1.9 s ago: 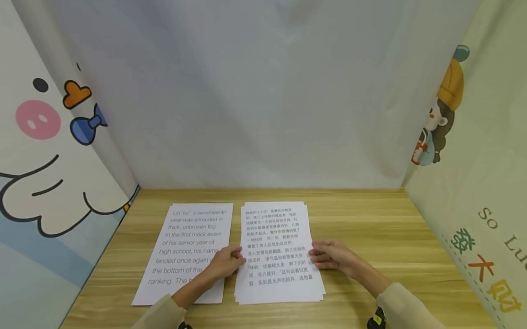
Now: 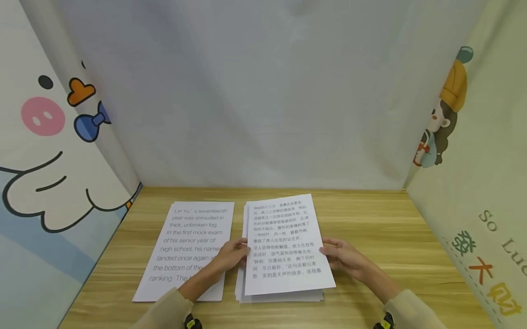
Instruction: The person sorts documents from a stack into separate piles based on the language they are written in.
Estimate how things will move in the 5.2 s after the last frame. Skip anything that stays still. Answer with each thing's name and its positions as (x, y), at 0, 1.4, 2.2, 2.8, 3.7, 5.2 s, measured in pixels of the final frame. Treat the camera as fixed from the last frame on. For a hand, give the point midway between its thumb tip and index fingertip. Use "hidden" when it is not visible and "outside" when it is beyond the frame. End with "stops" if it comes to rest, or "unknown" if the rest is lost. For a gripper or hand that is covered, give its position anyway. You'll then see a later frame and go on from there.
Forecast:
white sheet with Chinese text: (286, 242) (343, 241) (364, 248) stops
left hand: (247, 239) (303, 235) (323, 242) (325, 246) (292, 234) (241, 244)
right hand: (313, 239) (365, 240) (388, 246) (393, 249) (359, 241) (310, 249)

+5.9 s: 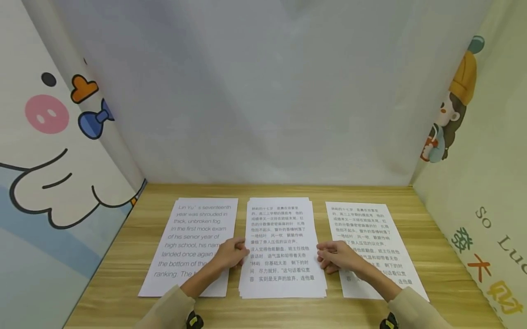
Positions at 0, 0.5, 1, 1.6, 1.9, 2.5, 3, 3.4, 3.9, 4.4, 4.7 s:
white sheet with Chinese text: (281, 245) (282, 244) (283, 245) (287, 244) (293, 243) (309, 239) (324, 237) (338, 231) (365, 234) (375, 241) (374, 245)
left hand: (245, 240) (245, 238) (247, 238) (250, 238) (255, 239) (269, 235) (284, 233) (296, 229) (321, 231) (332, 237) (333, 240)
right hand: (311, 245) (311, 240) (310, 244) (315, 241) (321, 241) (337, 239) (351, 238) (365, 233) (387, 238) unknown

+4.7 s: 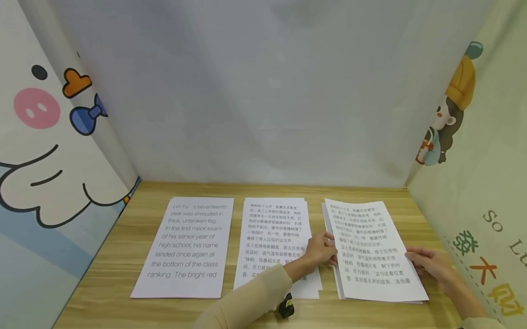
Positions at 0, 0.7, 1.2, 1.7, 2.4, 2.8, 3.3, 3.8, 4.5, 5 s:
white sheet with Chinese text: (275, 244) (275, 244) (275, 244) (275, 244) (275, 244) (275, 244) (276, 244) (277, 245) (283, 244) (287, 243)
left hand: (329, 241) (324, 244) (303, 237) (271, 235) (239, 237) (237, 240) (238, 241) (241, 237) (245, 242) (248, 241)
right hand: (392, 247) (397, 248) (382, 241) (354, 236) (326, 238) (313, 245) (307, 247) (305, 245) (308, 244) (314, 242)

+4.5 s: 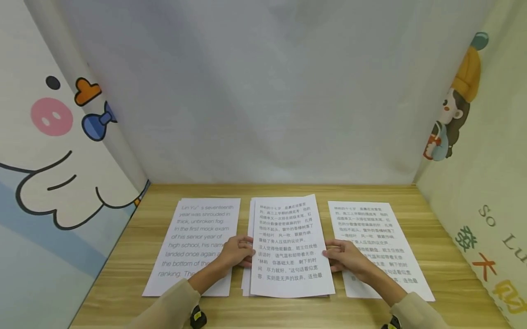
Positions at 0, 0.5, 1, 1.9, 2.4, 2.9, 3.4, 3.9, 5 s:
white sheet with Chinese text: (289, 243) (294, 242) (305, 240) (337, 233) (361, 232) (373, 236) (374, 242) (373, 244) (371, 246)
left hand: (252, 242) (255, 241) (265, 240) (296, 234) (318, 231) (330, 234) (335, 238) (329, 237) (289, 230)
right hand: (315, 242) (321, 241) (332, 243) (364, 237) (385, 235) (395, 239) (394, 242) (402, 242) (385, 234)

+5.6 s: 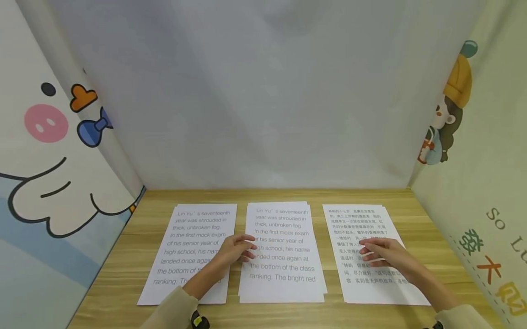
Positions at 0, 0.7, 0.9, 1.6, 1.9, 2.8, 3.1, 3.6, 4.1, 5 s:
left hand: (251, 237) (243, 245) (245, 252) (245, 246) (245, 244) (243, 247) (243, 246) (243, 247) (242, 246) (247, 250)
right hand: (353, 239) (323, 245) (317, 247) (311, 248) stops

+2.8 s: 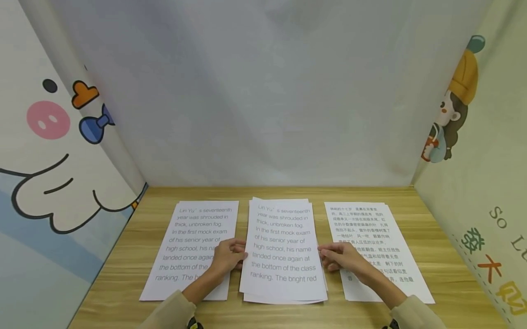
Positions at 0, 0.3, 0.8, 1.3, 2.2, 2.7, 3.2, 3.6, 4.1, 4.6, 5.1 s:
white sheet with English text: (282, 248) (281, 247) (283, 247) (283, 244) (285, 248) (278, 239) (268, 229) (259, 227) (233, 231) (208, 229) (198, 239)
left hand: (244, 244) (244, 243) (244, 244) (243, 244) (248, 248) (243, 242) (231, 232) (222, 230) (197, 232) (172, 232) (165, 237)
right hand: (313, 245) (314, 246) (314, 246) (315, 245) (313, 242) (310, 236) (300, 233) (289, 231) (264, 234) (243, 234) (230, 240)

